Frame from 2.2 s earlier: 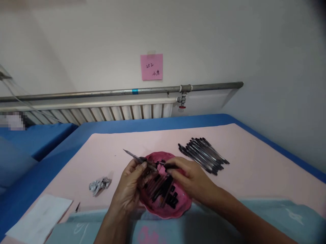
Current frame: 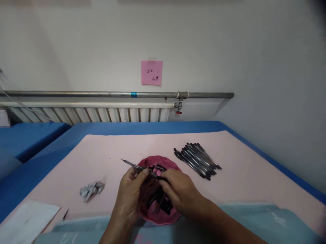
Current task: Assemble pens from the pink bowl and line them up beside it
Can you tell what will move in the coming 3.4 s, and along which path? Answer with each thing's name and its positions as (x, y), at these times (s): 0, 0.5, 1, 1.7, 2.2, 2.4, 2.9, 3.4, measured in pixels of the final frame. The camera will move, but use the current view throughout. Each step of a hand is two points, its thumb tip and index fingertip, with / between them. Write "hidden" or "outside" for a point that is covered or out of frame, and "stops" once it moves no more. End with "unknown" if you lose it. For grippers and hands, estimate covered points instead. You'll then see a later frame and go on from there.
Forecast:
uncapped pen with clear barrel: (140, 169) (139, 168) (141, 169) (136, 163) (133, 162) (133, 162) (136, 164) (132, 163)
small black pen part: (162, 178) (159, 179) (161, 181) (176, 159) (171, 166) (167, 167) (157, 158) (163, 172)
left hand: (150, 169)/(146, 170) (150, 169)/(146, 170) (150, 169)/(148, 171) (144, 165)/(146, 163) (135, 160)/(139, 161) (136, 161)/(140, 163) (140, 164)/(141, 168) (136, 164)/(137, 166)
right hand: (161, 181)/(159, 183) (160, 183)/(158, 182) (159, 184)/(159, 183) (175, 160)/(173, 163) (173, 168)/(167, 168) (170, 170)/(164, 171) (160, 159)/(158, 162) (166, 173)/(163, 178)

